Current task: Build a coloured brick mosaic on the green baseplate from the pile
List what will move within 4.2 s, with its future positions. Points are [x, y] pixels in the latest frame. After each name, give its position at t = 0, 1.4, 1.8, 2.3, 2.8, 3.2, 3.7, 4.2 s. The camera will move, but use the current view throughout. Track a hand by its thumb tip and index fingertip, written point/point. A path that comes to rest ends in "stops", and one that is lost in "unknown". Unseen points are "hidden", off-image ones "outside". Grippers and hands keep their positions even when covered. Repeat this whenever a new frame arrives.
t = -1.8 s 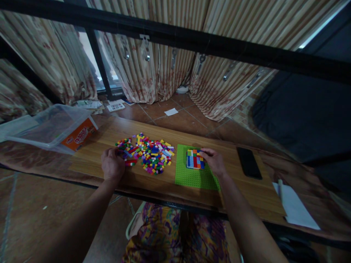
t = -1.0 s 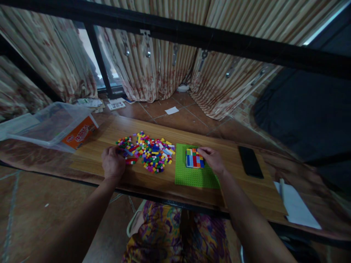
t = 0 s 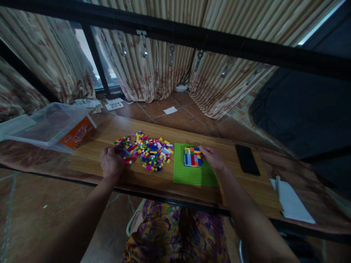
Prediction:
long yellow brick: hidden hidden hidden [171, 150] [173, 156] [198, 158] [198, 153] [198, 154]
right hand: [199, 147]/[195, 150] [201, 149]/[200, 149] [165, 174]/[159, 172] [173, 154]/[168, 150] [176, 159]/[172, 155] [200, 160]/[197, 157] [201, 155]/[198, 156] [203, 151]/[202, 150]

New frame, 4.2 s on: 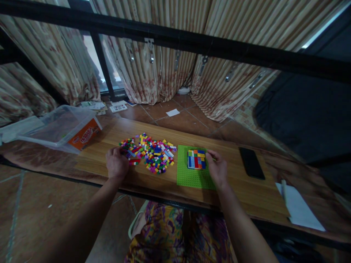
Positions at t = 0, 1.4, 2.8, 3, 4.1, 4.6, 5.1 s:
right hand: [207, 154]/[206, 152] [204, 149]/[200, 152] [199, 152]/[198, 152] [203, 150]/[199, 153] [175, 167]/[173, 161] [173, 163]/[168, 159] [165, 165]/[162, 163]

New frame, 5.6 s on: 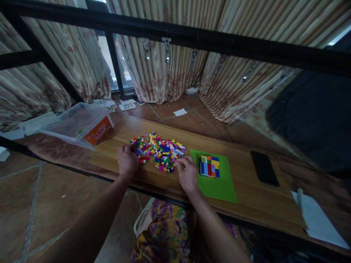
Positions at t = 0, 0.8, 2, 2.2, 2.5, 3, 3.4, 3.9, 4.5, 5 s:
small pink brick: [177, 161] [205, 156] [205, 159] [206, 160] [205, 160] [207, 159] stops
small magenta brick: hidden hidden hidden hidden hidden hidden hidden [170, 147] [188, 178] [211, 173]
right hand: [177, 161]/[175, 163] [205, 155]/[204, 158] [205, 158]/[204, 159] [204, 158]/[205, 160] [204, 159]/[205, 160] [185, 148]/[181, 147] [169, 143]/[169, 142] [170, 147]/[167, 146] [185, 180]/[184, 179] [210, 174]/[207, 174]

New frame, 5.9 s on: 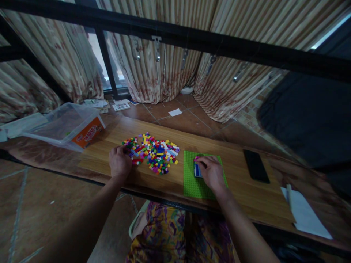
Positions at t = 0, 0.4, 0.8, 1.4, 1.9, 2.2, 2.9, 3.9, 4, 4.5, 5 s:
right hand: [197, 161]/[194, 163] [200, 160]/[196, 162] [201, 160]/[196, 161] [202, 160]/[196, 160] [212, 161]/[207, 159] [188, 185]/[181, 183] [199, 195]/[200, 185] [198, 192]/[200, 182] [198, 192]/[201, 182] [177, 178]/[172, 173] [166, 151]/[163, 149]

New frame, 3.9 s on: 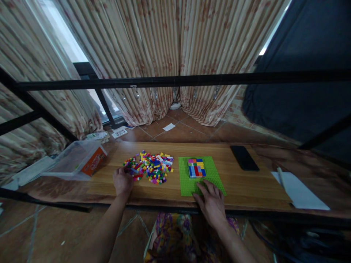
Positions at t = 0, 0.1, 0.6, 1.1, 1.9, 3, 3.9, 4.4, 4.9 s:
long dark blue brick: hidden hidden hidden [162, 162] [163, 168] [193, 164] stops
right hand: [197, 193]/[197, 184] [197, 193]/[198, 184] [173, 184]/[169, 181] [162, 163]/[159, 162] [164, 170]/[162, 168] [198, 166]/[192, 162] [193, 165]/[190, 163] [199, 159]/[198, 157] [191, 161]/[192, 159]

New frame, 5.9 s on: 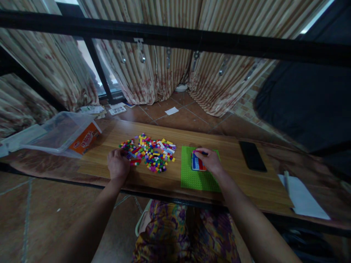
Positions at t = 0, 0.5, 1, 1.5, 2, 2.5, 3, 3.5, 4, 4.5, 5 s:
small yellow brick: hidden hidden [174, 159] [174, 159] [174, 159] [181, 170] [175, 163] [171, 161] stops
small pale brick: hidden hidden hidden hidden hidden hidden hidden hidden [167, 160] [202, 160] [203, 156]
right hand: [195, 153]/[194, 151] [194, 153]/[194, 153] [205, 145]/[202, 148] [205, 156]/[202, 155] [174, 161]/[172, 157] [182, 172]/[178, 169] [176, 165]/[173, 161] [169, 162]/[166, 159] [167, 161]/[165, 160] [202, 162]/[200, 158] [204, 157]/[199, 155]

